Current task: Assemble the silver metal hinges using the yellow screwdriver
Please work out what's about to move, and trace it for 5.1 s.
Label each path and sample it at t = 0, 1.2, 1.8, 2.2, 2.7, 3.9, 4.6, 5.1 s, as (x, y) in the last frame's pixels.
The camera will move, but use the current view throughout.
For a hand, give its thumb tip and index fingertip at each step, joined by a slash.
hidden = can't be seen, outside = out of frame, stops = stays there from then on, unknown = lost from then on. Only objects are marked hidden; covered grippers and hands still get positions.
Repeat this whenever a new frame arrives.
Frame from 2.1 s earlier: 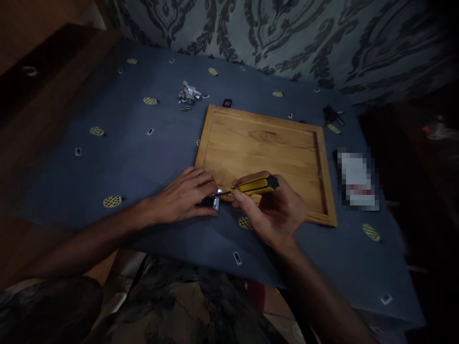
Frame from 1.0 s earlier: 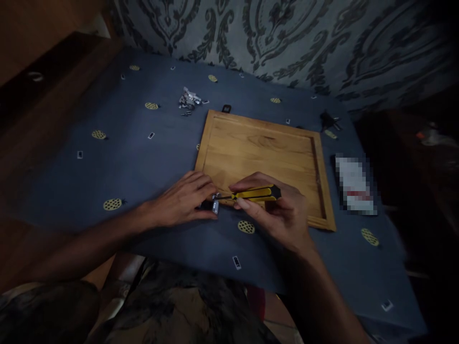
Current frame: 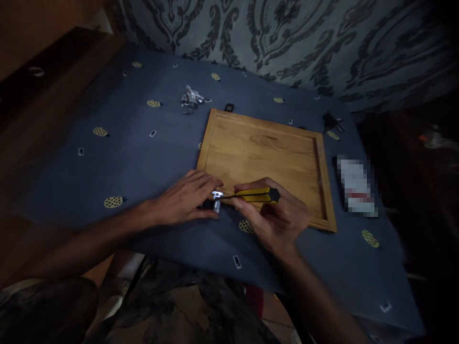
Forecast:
yellow screwdriver: (247, 195) (252, 193) (260, 185) (251, 186) stops
right hand: (230, 196)/(234, 198) (236, 192)/(235, 201) (246, 186)/(242, 189) (238, 186)/(237, 193) (229, 187)/(237, 199) (237, 185)/(237, 187) (227, 187)/(235, 189) (224, 185)/(238, 194)

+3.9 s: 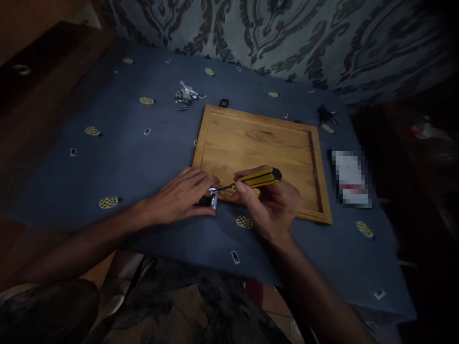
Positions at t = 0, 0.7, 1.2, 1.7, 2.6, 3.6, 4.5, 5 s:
yellow screwdriver: (247, 181) (246, 182) (246, 183) (263, 180) (251, 182) (233, 158) (235, 153) (235, 153)
left hand: (217, 213)/(220, 188) (218, 214)/(218, 190) (217, 213)/(220, 190) (217, 214)/(220, 188) (218, 213)/(220, 188) (200, 212)/(203, 184) (201, 208)/(197, 191) (196, 167)/(191, 161)
right hand: (232, 181)/(232, 183) (222, 183)/(230, 185) (220, 182)/(234, 190) (241, 177)/(241, 179) (234, 179)/(237, 180) (240, 158)/(237, 175) (206, 212)/(204, 190) (239, 170)/(234, 168)

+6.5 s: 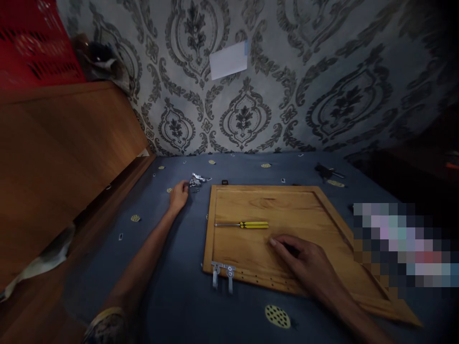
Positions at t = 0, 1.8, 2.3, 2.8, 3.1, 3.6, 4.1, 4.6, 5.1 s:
silver metal hinge: hidden (196, 183) (196, 185) (195, 189) (193, 198) (191, 201) (232, 253) (238, 256) (235, 248)
left hand: (192, 186)/(188, 182) (194, 181)/(192, 179) (193, 185)/(190, 184) (191, 185)/(189, 183) (187, 200)/(186, 201) (185, 201)/(182, 209) (229, 250)/(216, 246) (232, 254)/(221, 247) (234, 248)/(230, 236)
right hand: (271, 239)/(266, 246) (270, 240)/(267, 247) (270, 241)/(266, 245) (270, 241)/(266, 246) (270, 241)/(266, 245) (269, 242)/(266, 247) (251, 263)/(238, 251) (244, 273)/(241, 272) (237, 261)/(240, 269)

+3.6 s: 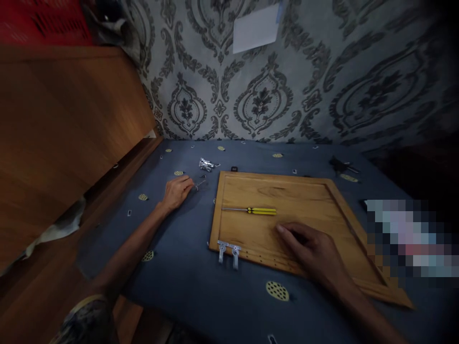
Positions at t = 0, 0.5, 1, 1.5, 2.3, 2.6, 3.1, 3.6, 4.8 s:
silver metal hinge: (200, 184) (243, 234) (248, 237) (246, 230) (248, 238) (249, 241) (254, 256) (249, 260) (248, 261)
left hand: (193, 184)/(190, 192) (240, 231)/(226, 227) (243, 235)/(231, 229) (246, 230)/(240, 219) (252, 252)/(247, 229) (250, 254)/(248, 232) (254, 272)/(255, 248) (249, 275)/(246, 253) (251, 279)/(243, 253)
right hand: (277, 228)/(273, 232) (261, 244)/(249, 232) (254, 252)/(250, 251) (247, 242)/(248, 249) (245, 249)/(247, 260) (258, 241)/(263, 261) (254, 247)/(256, 248) (254, 250)/(253, 253) (254, 262)/(244, 258)

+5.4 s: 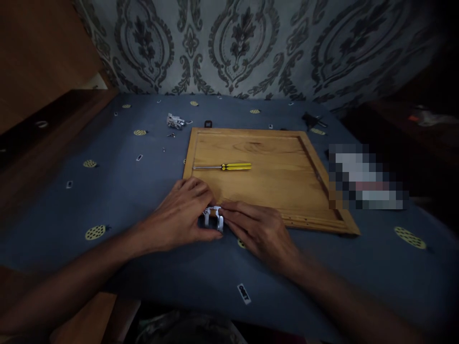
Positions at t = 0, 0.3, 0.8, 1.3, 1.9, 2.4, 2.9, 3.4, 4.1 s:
right hand: (227, 215)/(215, 216) (228, 215)/(217, 214) (227, 214)/(217, 217) (238, 204)/(229, 206) (229, 212)/(222, 214) (231, 212)/(224, 216) (231, 211)/(226, 218) (230, 212)/(226, 218) (230, 215)/(223, 223)

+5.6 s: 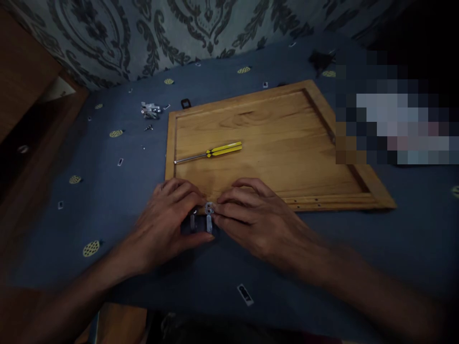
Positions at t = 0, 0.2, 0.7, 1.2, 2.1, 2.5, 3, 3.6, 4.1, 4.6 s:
left hand: (214, 232)/(207, 210) (215, 238)/(208, 208) (212, 240)/(203, 203) (215, 237)/(207, 208) (213, 233)/(207, 210) (219, 241)/(204, 213) (219, 235)/(205, 210) (223, 236)/(203, 216) (221, 240)/(208, 211) (214, 233)/(203, 214)
right hand: (212, 217)/(215, 225) (212, 217)/(215, 225) (212, 217)/(215, 225) (211, 219)/(215, 225) (212, 218)/(213, 229) (213, 218)/(183, 223) (190, 166)/(183, 179) (148, 158)/(145, 147) (148, 157)/(146, 147) (135, 154)/(134, 141)

